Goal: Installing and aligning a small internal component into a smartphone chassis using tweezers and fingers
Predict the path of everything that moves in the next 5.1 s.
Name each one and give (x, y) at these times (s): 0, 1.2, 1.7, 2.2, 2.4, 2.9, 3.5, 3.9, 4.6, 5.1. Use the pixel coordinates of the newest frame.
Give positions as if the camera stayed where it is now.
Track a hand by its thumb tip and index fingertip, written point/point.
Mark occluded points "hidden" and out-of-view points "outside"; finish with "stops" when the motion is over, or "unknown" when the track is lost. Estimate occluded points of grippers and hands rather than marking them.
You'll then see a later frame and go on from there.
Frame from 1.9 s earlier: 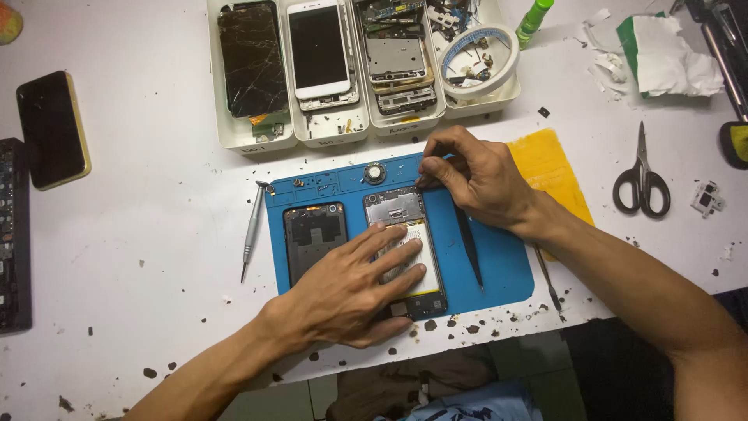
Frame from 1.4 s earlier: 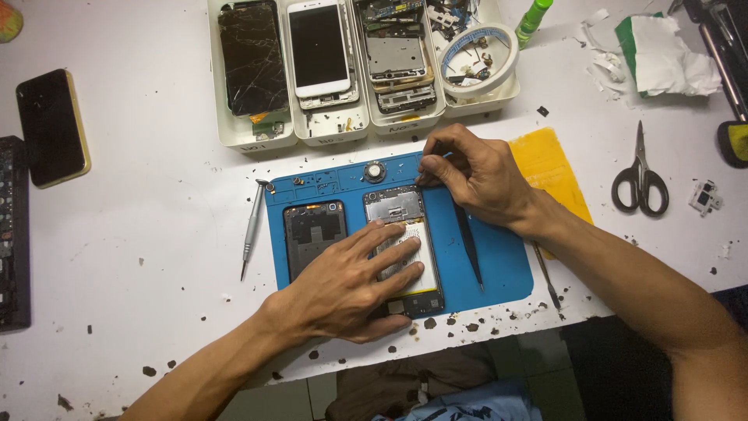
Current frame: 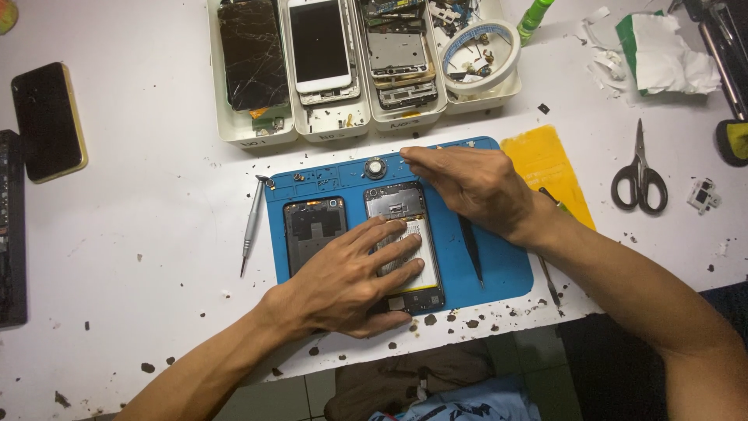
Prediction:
left hand: (411, 322)/(421, 263) (411, 323)/(421, 264) (411, 322)/(419, 264) (407, 320)/(420, 266) (407, 320)/(420, 266) (408, 320)/(419, 267) (408, 310)/(414, 258) (402, 290)/(409, 253) (172, 112)/(169, 150) (198, 116)/(182, 143)

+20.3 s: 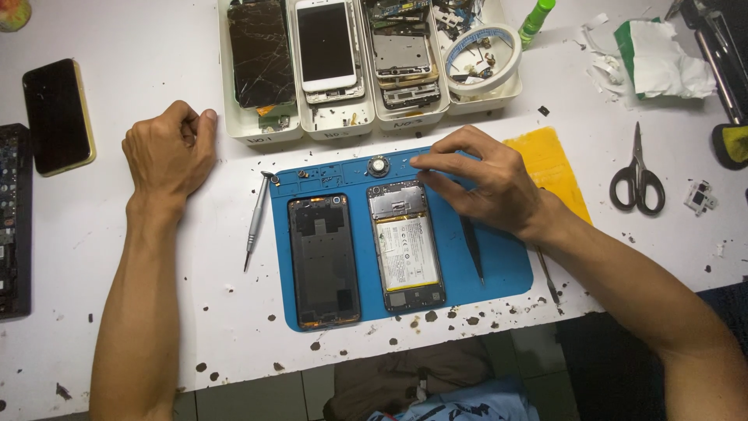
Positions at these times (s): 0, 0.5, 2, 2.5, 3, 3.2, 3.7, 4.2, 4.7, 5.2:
short black precision screwdriver: (422, 171) (424, 173) (428, 166) (436, 150) (458, 135) (459, 137) (457, 143) (430, 163) (386, 149) (339, 164)
black tweezers: (471, 237) (471, 237) (471, 237) (471, 237) (471, 237) (471, 237) (471, 237) (471, 237) (474, 237) (459, 159)
left hand: (206, 115)/(190, 138) (207, 115)/(191, 138) (206, 115)/(190, 138) (206, 116)/(190, 138) (190, 106)/(187, 113) (308, 135)/(310, 120) (387, 167)/(398, 155) (420, 182)/(436, 161) (384, 165)/(394, 144) (355, 177)/(350, 159)
right hand: (421, 177)/(416, 160) (419, 183)/(413, 162) (426, 174)/(421, 156) (440, 156)/(440, 137) (459, 135)/(468, 108) (461, 138)/(459, 118) (460, 137)/(464, 122) (431, 156)/(440, 143) (462, 242)/(479, 222) (451, 165)/(449, 145)

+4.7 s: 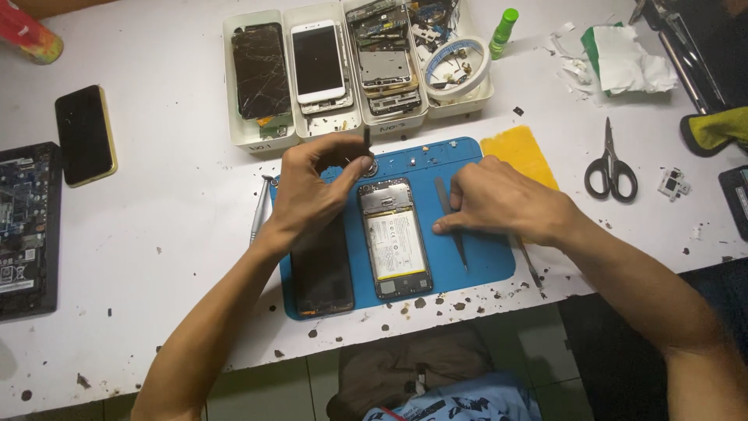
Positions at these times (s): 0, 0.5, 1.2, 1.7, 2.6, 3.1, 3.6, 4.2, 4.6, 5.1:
short black precision screwdriver: (367, 145) (326, 160) (322, 163) (325, 164) (322, 164) (290, 143) (260, 132) (264, 134) (289, 144) (335, 164)
black tweezers: (451, 222) (431, 150) (413, 162) (411, 164) (411, 168) (421, 153) (361, 150) (369, 145) (459, 201) (454, 217)
left hand: (366, 159)/(374, 141) (340, 170)/(336, 155) (337, 172)/(332, 160) (339, 173)/(336, 160) (337, 173)/(334, 161) (308, 150)/(298, 138) (271, 139)/(253, 112) (276, 139)/(258, 113) (298, 151)/(285, 119) (341, 175)/(345, 145)
right hand: (443, 229)/(459, 211) (426, 157)/(424, 140) (410, 166)/(405, 155) (411, 166)/(405, 160) (411, 176)/(406, 166) (415, 159)/(413, 150) (360, 150)/(355, 145) (367, 146)/(361, 137) (459, 199)/(457, 181) (417, 200)/(412, 154)

